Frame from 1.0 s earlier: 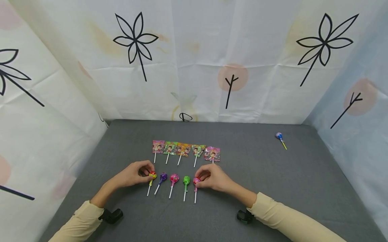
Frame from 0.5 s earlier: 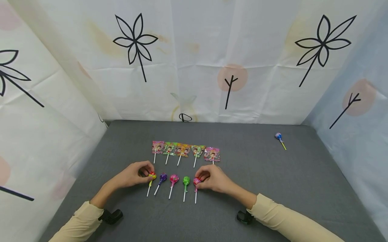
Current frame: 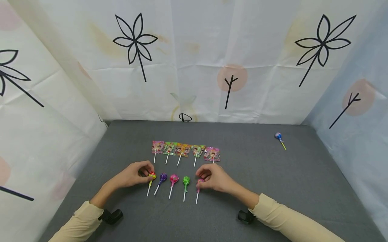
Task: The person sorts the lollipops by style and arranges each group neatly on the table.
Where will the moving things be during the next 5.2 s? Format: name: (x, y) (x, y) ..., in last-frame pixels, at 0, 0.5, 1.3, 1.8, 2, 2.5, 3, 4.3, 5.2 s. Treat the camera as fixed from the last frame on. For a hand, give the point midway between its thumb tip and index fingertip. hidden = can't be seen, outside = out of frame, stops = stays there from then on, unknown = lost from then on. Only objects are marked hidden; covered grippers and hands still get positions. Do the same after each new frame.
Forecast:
right hand: (196, 183) (197, 185) (196, 184) (214, 180) (224, 177) (253, 163) (277, 142) (279, 136) (275, 140)

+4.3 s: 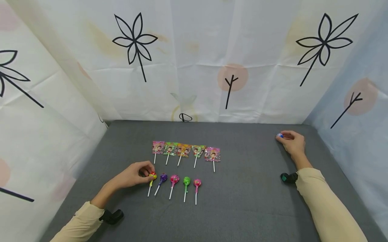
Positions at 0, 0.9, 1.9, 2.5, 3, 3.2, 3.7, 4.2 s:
blue round lollipop with yellow stick: (281, 136) (277, 142) (251, 160) (235, 170) (223, 179) (218, 182) (212, 186) (209, 187)
right hand: (280, 136) (276, 140) (248, 158) (232, 170) (220, 178) (215, 180) (209, 185) (207, 186)

